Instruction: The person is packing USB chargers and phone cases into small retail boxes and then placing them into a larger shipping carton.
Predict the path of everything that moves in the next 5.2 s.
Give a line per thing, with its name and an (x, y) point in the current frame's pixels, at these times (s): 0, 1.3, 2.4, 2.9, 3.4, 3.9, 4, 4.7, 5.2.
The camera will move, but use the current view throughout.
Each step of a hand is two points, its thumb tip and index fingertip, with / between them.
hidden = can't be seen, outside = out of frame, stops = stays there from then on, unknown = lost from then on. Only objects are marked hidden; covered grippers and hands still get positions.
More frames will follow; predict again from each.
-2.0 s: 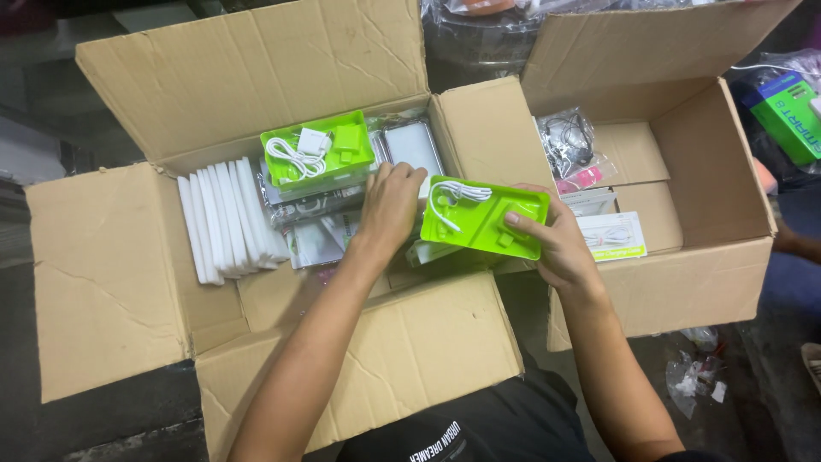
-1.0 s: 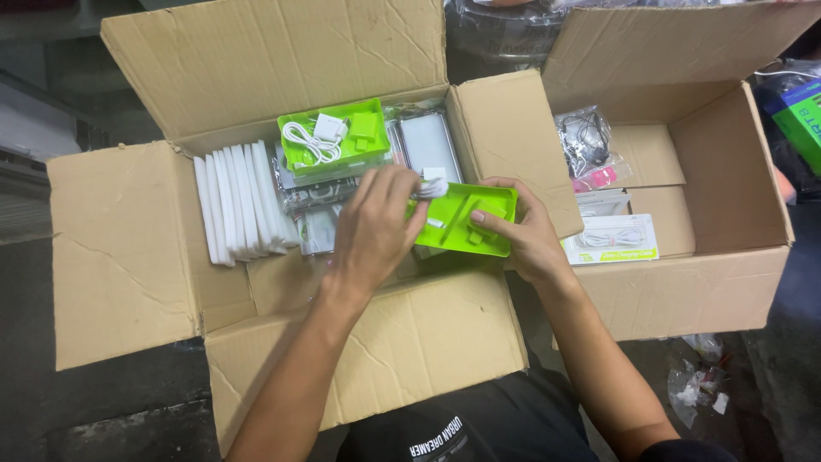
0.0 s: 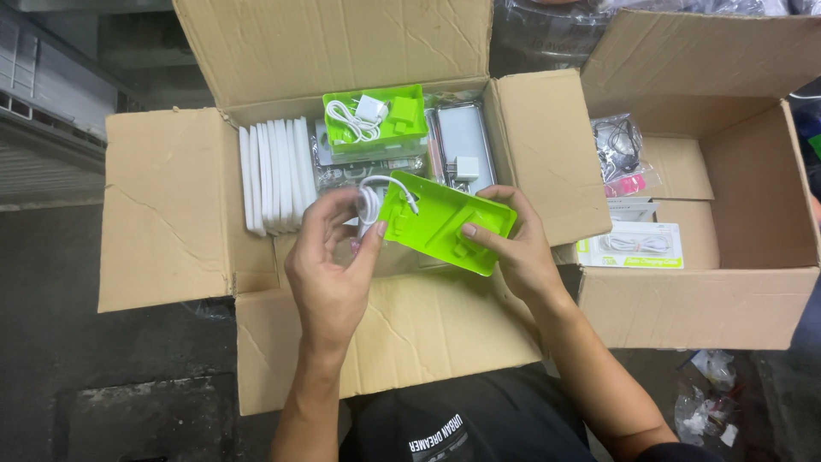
green plastic insert tray: (445, 222) (446, 221) (419, 236) (429, 242) (442, 239) (442, 250) (442, 253) (445, 254) (435, 249)
coiled white USB cable: (372, 204) (385, 230) (396, 240) (392, 239) (430, 229) (411, 259) (409, 264) (425, 240) (414, 216)
left hand: (380, 224)/(355, 189) (410, 246)/(376, 196) (380, 246)/(383, 213) (383, 243)/(382, 214) (398, 251)/(387, 216) (364, 220)/(375, 196) (368, 220)/(372, 193) (419, 251)/(415, 232) (402, 229)/(397, 218)
right hand: (467, 229)/(480, 198) (456, 248)/(487, 208) (441, 288)/(456, 242) (444, 256)/(423, 225) (458, 252)/(437, 220) (462, 265)/(436, 231) (461, 268)/(433, 231) (454, 270)/(431, 220) (446, 268)/(431, 218)

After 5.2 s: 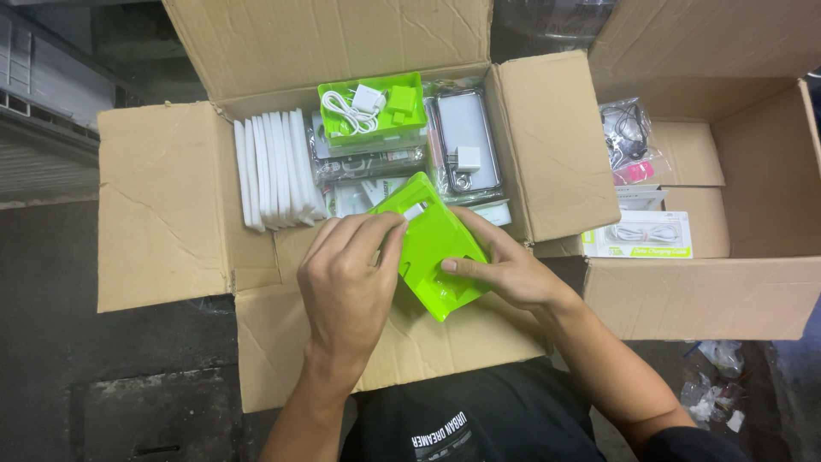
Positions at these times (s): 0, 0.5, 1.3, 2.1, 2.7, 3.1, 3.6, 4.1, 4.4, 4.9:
green plastic insert tray: (434, 246) (437, 249) (430, 267) (423, 267) (425, 258) (429, 214) (427, 195) (405, 216) (406, 219) (397, 215)
coiled white USB cable: (410, 214) (415, 216) (418, 243) (408, 233) (406, 224) (417, 211) (430, 195) (398, 215) (396, 218) (391, 216)
left hand: (398, 228)/(393, 217) (408, 230)/(402, 220) (413, 250)/(413, 219) (404, 242)/(405, 188) (399, 234)/(406, 190) (378, 199)/(359, 163) (413, 231)/(399, 194) (389, 229)/(375, 203) (387, 230)/(377, 207) (376, 219)/(367, 206)
right hand: (445, 266)/(430, 213) (444, 271)/(429, 218) (453, 287)/(429, 236) (441, 283)/(417, 237) (443, 272)/(421, 228) (443, 237)/(443, 194) (454, 238)/(432, 196) (416, 260)/(397, 227) (416, 269)/(394, 234) (409, 264)/(391, 225)

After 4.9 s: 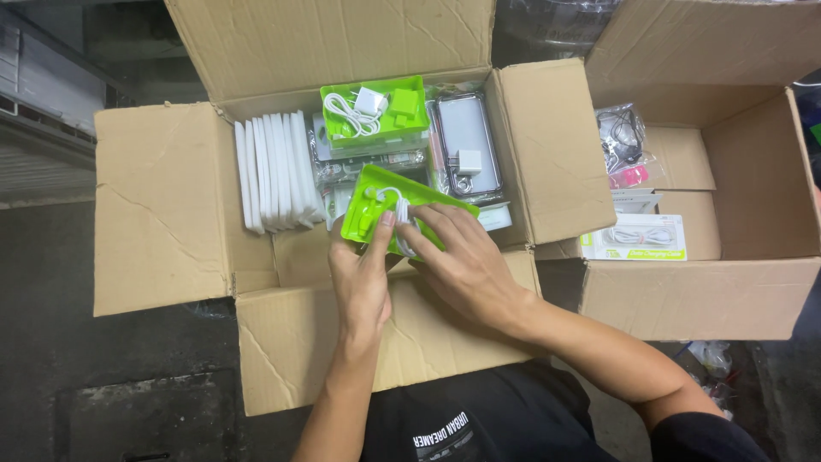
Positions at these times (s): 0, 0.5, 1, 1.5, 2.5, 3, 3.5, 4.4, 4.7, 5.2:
green plastic insert tray: (408, 213) (487, 165) (535, 178) (543, 172) (463, 181) (444, 178) (411, 169) (410, 177) (412, 183) (406, 188)
coiled white USB cable: (402, 214) (475, 136) (534, 140) (543, 133) (460, 142) (446, 136) (418, 125) (428, 136) (429, 143) (424, 149)
white USB wall charger: (470, 160) (475, 154) (479, 149) (471, 146) (466, 219) (454, 222) (411, 212) (397, 217) (395, 221) (391, 226)
left hand: (386, 217)/(376, 204) (434, 186)/(432, 171) (472, 168)/(481, 134) (474, 161)/(471, 124) (468, 240)/(454, 200) (456, 246)/(445, 207) (402, 230)/(366, 179) (384, 230)/(375, 212) (379, 236)/(377, 216) (380, 245)/(349, 224)
right hand: (420, 262)/(404, 223) (499, 188)/(503, 151) (565, 180)/(544, 168) (576, 174)/(552, 163) (498, 186)/(474, 177) (478, 186)/(452, 175) (422, 194)/(414, 161) (413, 207)/(421, 168) (397, 224)/(411, 181) (392, 231)/(408, 183)

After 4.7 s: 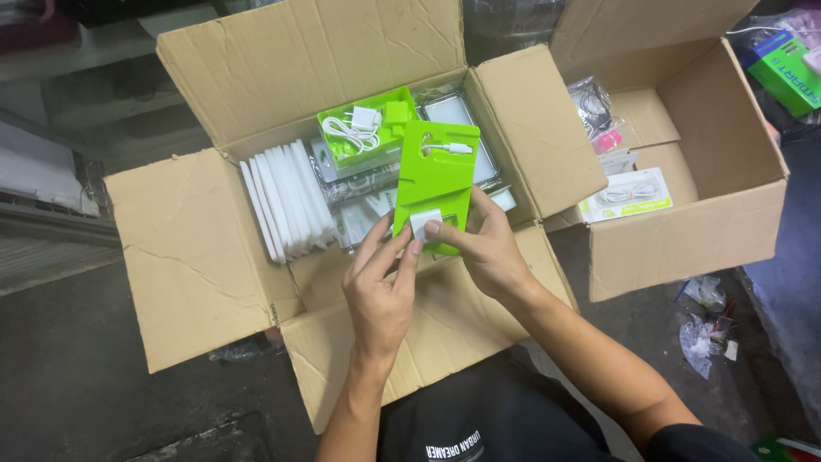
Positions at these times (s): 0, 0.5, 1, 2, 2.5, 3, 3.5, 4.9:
green plastic insert tray: (436, 187) (432, 195) (423, 221) (259, 266) (256, 294) (261, 278) (242, 202) (272, 192)
coiled white USB cable: (446, 148) (443, 156) (423, 186) (214, 251) (210, 282) (227, 259) (227, 171) (262, 162)
white USB wall charger: (427, 226) (425, 232) (425, 258) (300, 279) (299, 303) (303, 292) (277, 229) (291, 219)
clear and white retail box: (363, 216) (363, 216) (363, 216) (363, 216) (365, 225) (368, 220) (366, 229) (377, 204)
left hand: (415, 243)/(408, 224) (418, 251)/(384, 237) (425, 265)/(395, 215) (279, 287)/(253, 259) (278, 310)/(248, 285) (285, 294)/(241, 264) (264, 221)/(237, 208) (278, 196)/(251, 169)
right hand: (430, 228)/(432, 186) (426, 236)/(431, 188) (428, 261)/(421, 209) (389, 233)/(383, 209) (394, 243)/(368, 209) (401, 249)/(371, 208) (395, 249)/(366, 201) (404, 253)/(393, 175)

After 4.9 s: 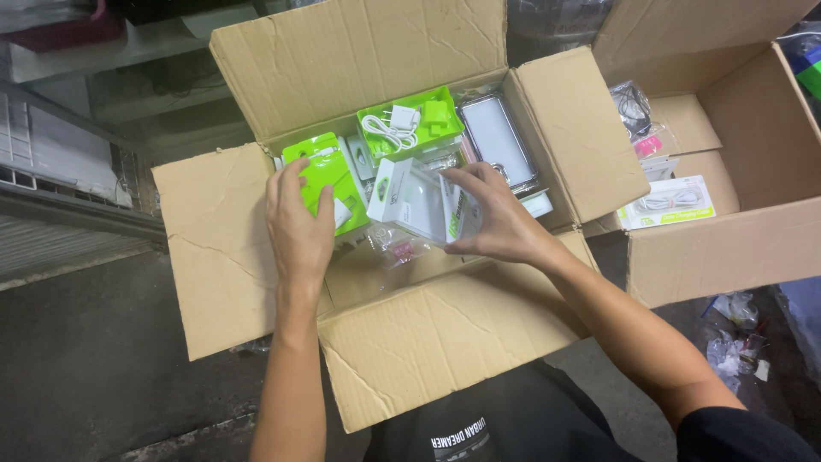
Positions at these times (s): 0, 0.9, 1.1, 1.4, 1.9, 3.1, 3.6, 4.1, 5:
clear and white retail box: (423, 201) (475, 183) (487, 163) (464, 186) (460, 188) (470, 187) (495, 168) (489, 174) (470, 207)
left hand: (327, 189)/(303, 161) (403, 234)/(380, 196) (429, 252)/(414, 224) (440, 249)/(428, 226) (440, 247)/(426, 215) (439, 221)/(412, 185) (438, 226)/(418, 206) (417, 222)/(418, 205) (399, 229)/(404, 217)
right hand: (450, 252)/(443, 172) (472, 221)/(491, 161) (511, 176)/(480, 164) (493, 180)/(438, 197) (483, 183)/(436, 197) (498, 170)/(438, 194) (514, 181)/(474, 162) (529, 171)/(466, 170) (491, 186)/(510, 156)

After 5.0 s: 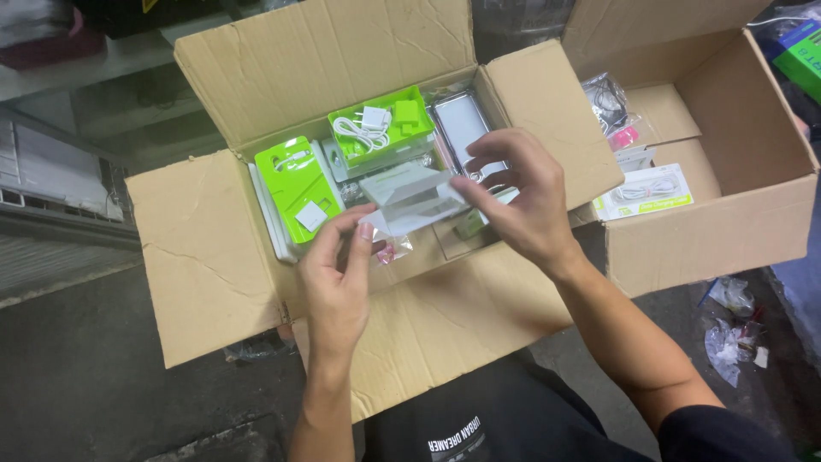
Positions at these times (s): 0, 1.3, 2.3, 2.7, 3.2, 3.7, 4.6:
clear and white retail box: (414, 199) (399, 210) (407, 184) (415, 213) (419, 229) (410, 233) (414, 204)
left hand: (365, 227)/(371, 215) (333, 223)/(352, 211) (384, 219)/(402, 224) (390, 231)/(408, 241) (376, 227)/(388, 219) (359, 217)/(369, 219) (304, 181)/(263, 165)
right hand: (456, 180)/(472, 150) (459, 205)/(459, 192) (440, 223)/(428, 191) (430, 254)/(434, 193) (427, 265)/(415, 179) (417, 267)/(402, 183) (420, 243)/(414, 165)

